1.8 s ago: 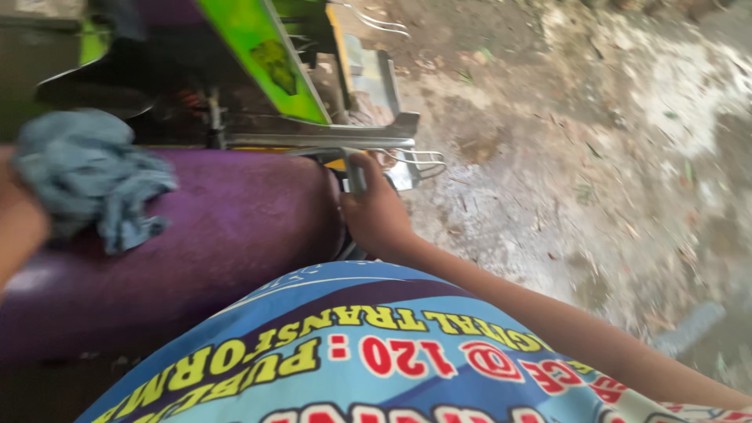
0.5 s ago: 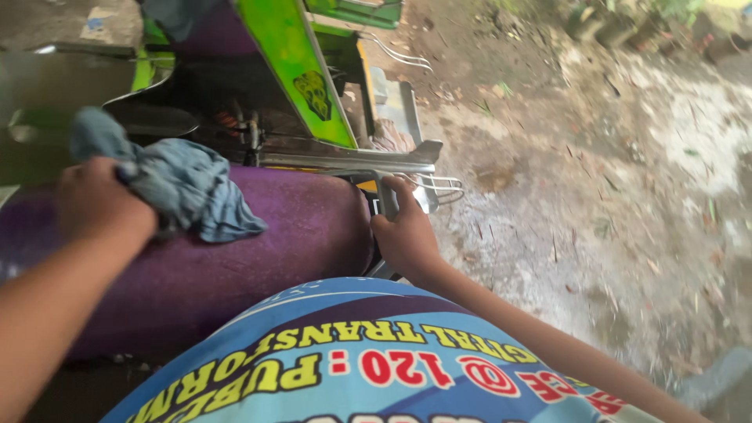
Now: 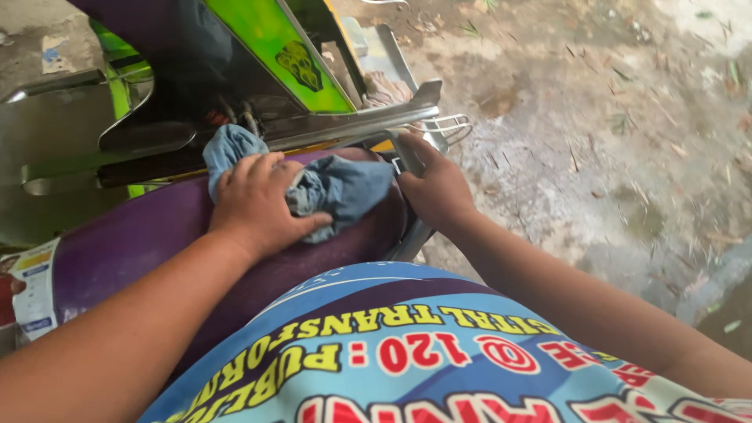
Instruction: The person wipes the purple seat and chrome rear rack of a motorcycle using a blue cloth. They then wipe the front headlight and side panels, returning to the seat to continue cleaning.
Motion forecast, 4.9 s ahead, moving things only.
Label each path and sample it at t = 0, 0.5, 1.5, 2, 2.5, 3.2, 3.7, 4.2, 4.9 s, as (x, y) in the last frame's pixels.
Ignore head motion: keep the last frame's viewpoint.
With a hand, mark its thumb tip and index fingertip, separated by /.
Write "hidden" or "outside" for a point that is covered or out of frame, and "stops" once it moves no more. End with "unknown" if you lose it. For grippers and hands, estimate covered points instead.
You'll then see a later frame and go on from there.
blue cloth: (311, 188) (265, 137) (327, 171) (312, 227) (283, 192) (197, 162) (362, 174) (173, 164) (292, 146)
left hand: (325, 220)/(297, 166) (253, 144)/(232, 125) (361, 208)/(340, 176) (355, 284)/(308, 233) (319, 231)/(279, 201) (217, 195)/(159, 174) (384, 227)/(379, 190) (191, 193)/(160, 176) (294, 160)/(278, 145)
right hand: (407, 179)/(407, 138) (403, 186)/(403, 129) (404, 203)/(409, 140) (415, 207)/(413, 146) (413, 204)/(412, 145) (413, 198)/(415, 139) (407, 195)/(412, 143) (419, 198)/(415, 137) (418, 201)/(414, 139)

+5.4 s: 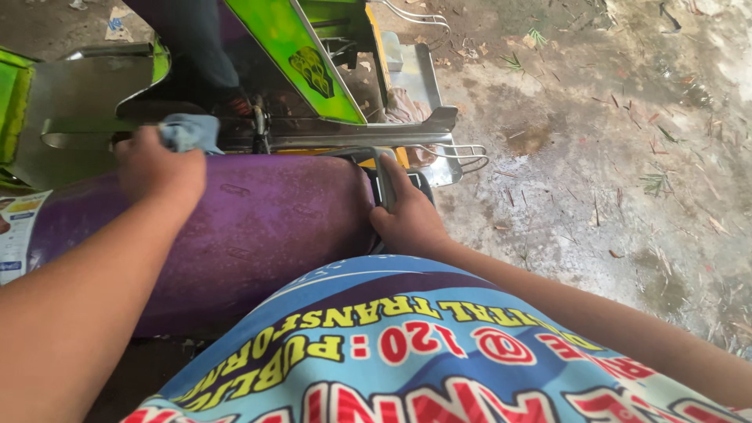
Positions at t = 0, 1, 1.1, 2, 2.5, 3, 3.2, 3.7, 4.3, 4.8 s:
blue cloth: (188, 134) (129, 138) (154, 131) (188, 123) (371, 120) (393, 170) (397, 165) (358, 167) (344, 184) (346, 185)
left hand: (192, 148)/(161, 130) (143, 175)/(92, 159) (173, 150)/(134, 145) (196, 134)/(159, 117) (365, 106)/(360, 108) (402, 123)/(413, 164) (409, 108)/(427, 157) (318, 153)/(306, 153) (327, 148)/(311, 159) (325, 142)/(314, 149)
right hand: (379, 213)/(388, 150) (380, 205)/(392, 148) (379, 204)/(391, 146) (378, 201)/(391, 146) (374, 206)/(385, 150) (383, 193)/(383, 194) (416, 150)/(418, 151) (337, 205)/(368, 128) (343, 138)/(374, 129) (358, 165)/(394, 131)

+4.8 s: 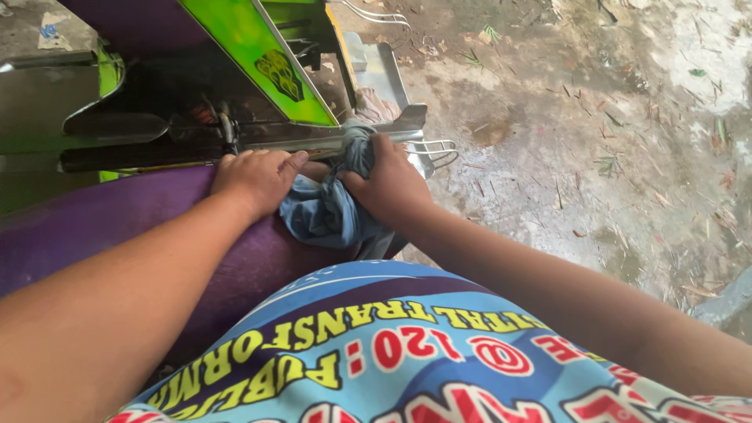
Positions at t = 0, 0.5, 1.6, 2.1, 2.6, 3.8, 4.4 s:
blue cloth: (331, 200) (343, 204) (378, 185) (375, 189) (372, 188) (381, 159) (375, 151)
left hand: (305, 156)/(292, 164) (307, 147)/(286, 164) (295, 139)/(285, 166) (299, 143)/(282, 169) (301, 144)/(284, 169) stops
right hand: (343, 178)/(376, 141) (366, 169)/(397, 152) (426, 176)/(450, 179) (416, 216)/(415, 174) (412, 218)/(392, 172) (362, 210)/(374, 143) (372, 145)/(393, 138)

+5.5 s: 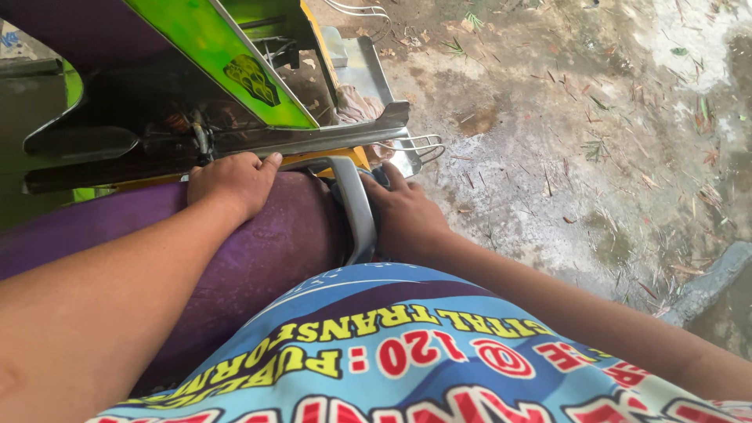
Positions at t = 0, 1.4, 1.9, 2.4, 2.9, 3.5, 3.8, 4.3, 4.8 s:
blue cloth: (376, 182) (378, 171) (367, 158) (401, 211) (111, 185) (97, 285) (139, 301) (86, 306) outside
left hand: (276, 157)/(259, 178) (280, 157)/(264, 175) (274, 156)/(257, 174) (271, 153)/(254, 173) (126, 156)/(143, 169) outside/(3, 286) (184, 316)/(116, 292) (80, 328)/(46, 310) outside
right hand: (376, 248)/(355, 170) (375, 192)/(400, 166) (362, 172)/(384, 147) (416, 172)/(438, 170) (199, 181)/(212, 153) (237, 272)/(225, 224) (239, 268)/(226, 222) (228, 260)/(220, 213) (130, 292)/(141, 230)

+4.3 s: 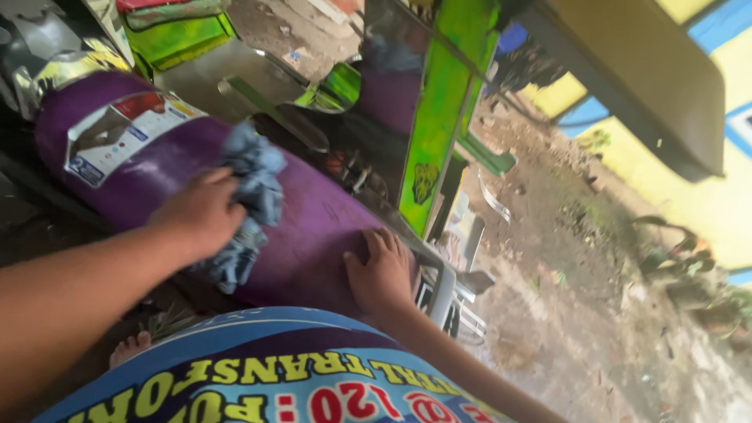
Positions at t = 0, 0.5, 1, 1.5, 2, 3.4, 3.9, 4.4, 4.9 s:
blue cloth: (249, 200) (170, 150) (200, 152) (95, 67) (78, 33) (219, 143) (179, 128) (202, 170) (33, 9)
left hand: (237, 207)/(231, 182) (168, 166)/(171, 145) (176, 170)/(200, 153) (85, 54)/(103, 43) (86, 55)/(72, 8) (179, 103)/(189, 149) (192, 113)/(211, 145) (158, 152)/(159, 190) outside/(85, 8)
right hand: (347, 254)/(367, 227) (283, 217)/(321, 194) (279, 204)/(315, 197) (274, 202)/(309, 195) (282, 202)/(318, 195) (192, 133)/(212, 119) (172, 109)/(189, 85) (174, 219)/(189, 193) (38, 33)/outside

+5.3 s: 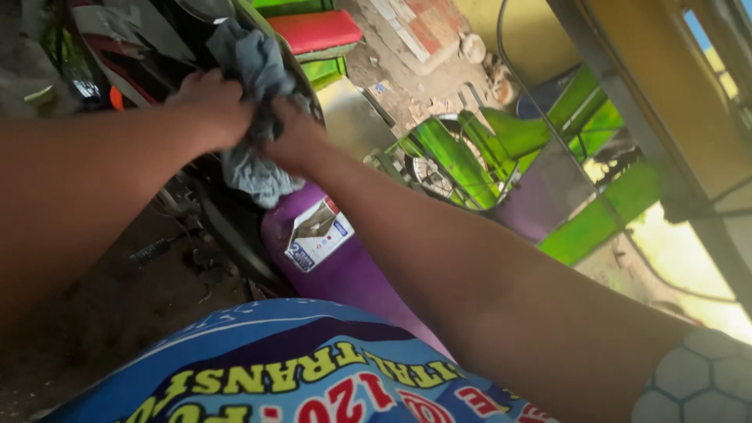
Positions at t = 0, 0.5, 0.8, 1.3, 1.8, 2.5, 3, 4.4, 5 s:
blue cloth: (261, 112) (259, 74) (256, 63) (256, 53) (241, 34) outside outside outside (240, 25)
left hand: (259, 106)/(245, 90) (245, 108)/(203, 63) (250, 107)/(217, 67) (250, 115)/(216, 65) (217, 73)/(199, 52) outside outside outside (261, 52)/(265, 32)
right hand: (248, 146)/(264, 92) (266, 91)/(266, 70) (265, 82)/(264, 57) (258, 71)/(263, 46) (256, 47)/(258, 37) outside outside (272, 138)/(334, 135) (271, 147)/(322, 143)

